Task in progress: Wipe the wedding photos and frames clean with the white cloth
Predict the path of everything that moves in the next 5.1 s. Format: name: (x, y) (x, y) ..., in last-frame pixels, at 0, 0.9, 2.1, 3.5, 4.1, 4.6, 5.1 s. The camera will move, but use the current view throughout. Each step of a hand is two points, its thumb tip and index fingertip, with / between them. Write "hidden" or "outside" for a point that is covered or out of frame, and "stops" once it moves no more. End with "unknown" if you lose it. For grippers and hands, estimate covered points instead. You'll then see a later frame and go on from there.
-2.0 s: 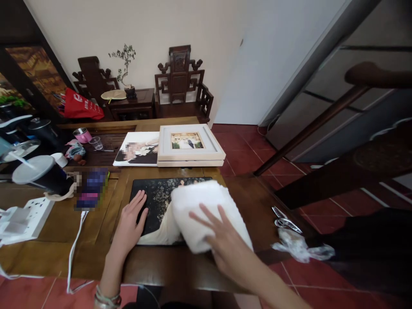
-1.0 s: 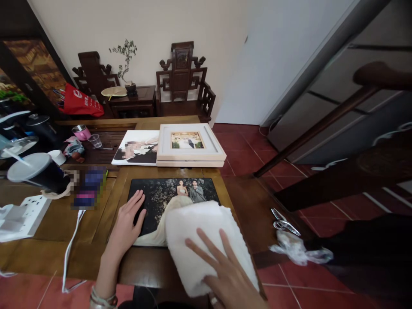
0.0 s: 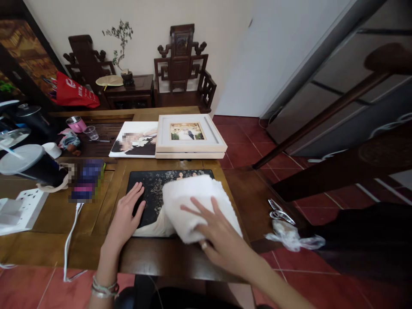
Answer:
white cloth: (198, 206) (195, 186) (200, 204) (179, 176) (179, 189) (184, 220) (186, 185)
right hand: (210, 241)/(190, 238) (198, 211)/(185, 208) (201, 235)/(185, 229) (175, 197)/(163, 190) (182, 223)/(165, 217) (181, 244)/(164, 239) (179, 210)/(166, 201)

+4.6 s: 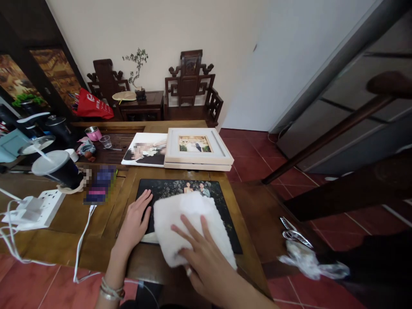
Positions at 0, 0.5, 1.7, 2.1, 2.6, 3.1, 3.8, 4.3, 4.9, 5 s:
white cloth: (192, 228) (194, 194) (179, 184) (212, 215) (208, 184) (219, 249) (213, 220) (203, 189) (210, 239) (205, 216)
right hand: (189, 252)/(172, 245) (187, 218)/(174, 208) (177, 199)/(167, 197) (220, 247)/(202, 242) (209, 204)/(197, 201) (237, 293)/(219, 295) (221, 254)/(205, 251) (204, 210)/(193, 207) (225, 280)/(207, 279) (215, 249)/(197, 246)

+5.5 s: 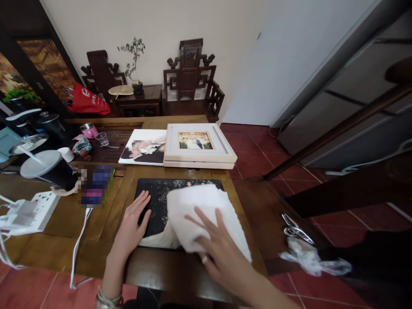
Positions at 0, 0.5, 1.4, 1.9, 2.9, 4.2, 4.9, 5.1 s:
white cloth: (205, 218) (192, 198) (183, 196) (192, 229) (213, 196) (212, 227) (215, 241) (213, 220)
right hand: (210, 254)/(192, 248) (194, 224)/(176, 217) (175, 223)/(163, 215) (206, 269)/(184, 265) (215, 221)/(202, 217) (224, 264)/(206, 262) (229, 288)/(212, 286) (220, 254)/(205, 252)

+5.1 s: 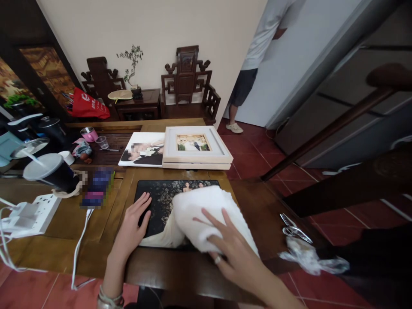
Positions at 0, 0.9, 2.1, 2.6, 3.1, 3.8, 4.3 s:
white cloth: (211, 219) (223, 255) (207, 199) (217, 240) (199, 189) (207, 206) (215, 239)
right hand: (218, 252)/(204, 250) (244, 299)/(218, 287) (210, 220)/(204, 221) (235, 281)/(213, 277) (200, 208)/(189, 208) (212, 231)/(203, 233) (231, 279)/(211, 277)

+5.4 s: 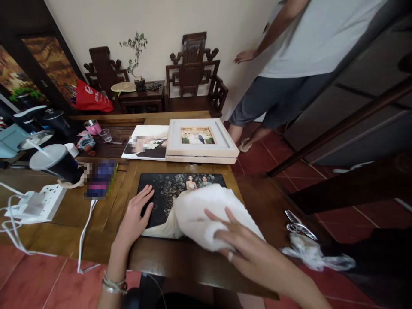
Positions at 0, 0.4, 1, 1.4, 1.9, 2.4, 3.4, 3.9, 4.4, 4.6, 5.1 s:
white cloth: (214, 217) (204, 179) (212, 198) (171, 209) (220, 205) (159, 177) (216, 191) (221, 239) (209, 178) (206, 218) (193, 176)
right hand: (227, 248)/(211, 248) (200, 196)/(189, 191) (219, 224)/(207, 225) (168, 242)/(154, 236) (220, 229)/(207, 226) (148, 187)/(143, 184) (215, 211)/(205, 208) (229, 273)/(214, 274) (205, 195)/(193, 191) (213, 252)/(193, 246) (188, 194)/(177, 186)

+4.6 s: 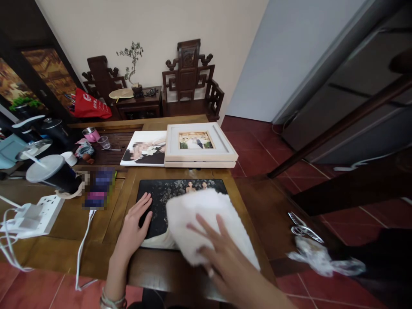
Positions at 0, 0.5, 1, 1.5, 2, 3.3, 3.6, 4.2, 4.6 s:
white cloth: (207, 227) (193, 183) (212, 234) (177, 200) (213, 203) (220, 218) (210, 179) (213, 217) (208, 193)
left hand: (152, 213)/(155, 199) (152, 213)/(155, 199) (152, 213)/(156, 199) (135, 214)/(139, 191) (154, 215)/(157, 199) (150, 212)/(153, 195) stops
right hand: (216, 264)/(195, 258) (189, 201)/(177, 193) (223, 278)/(204, 273) (168, 228)/(157, 221) (212, 227)/(199, 223) (226, 250)/(213, 249) (209, 196)/(199, 195) (224, 252)/(206, 250) (211, 214)/(197, 210)

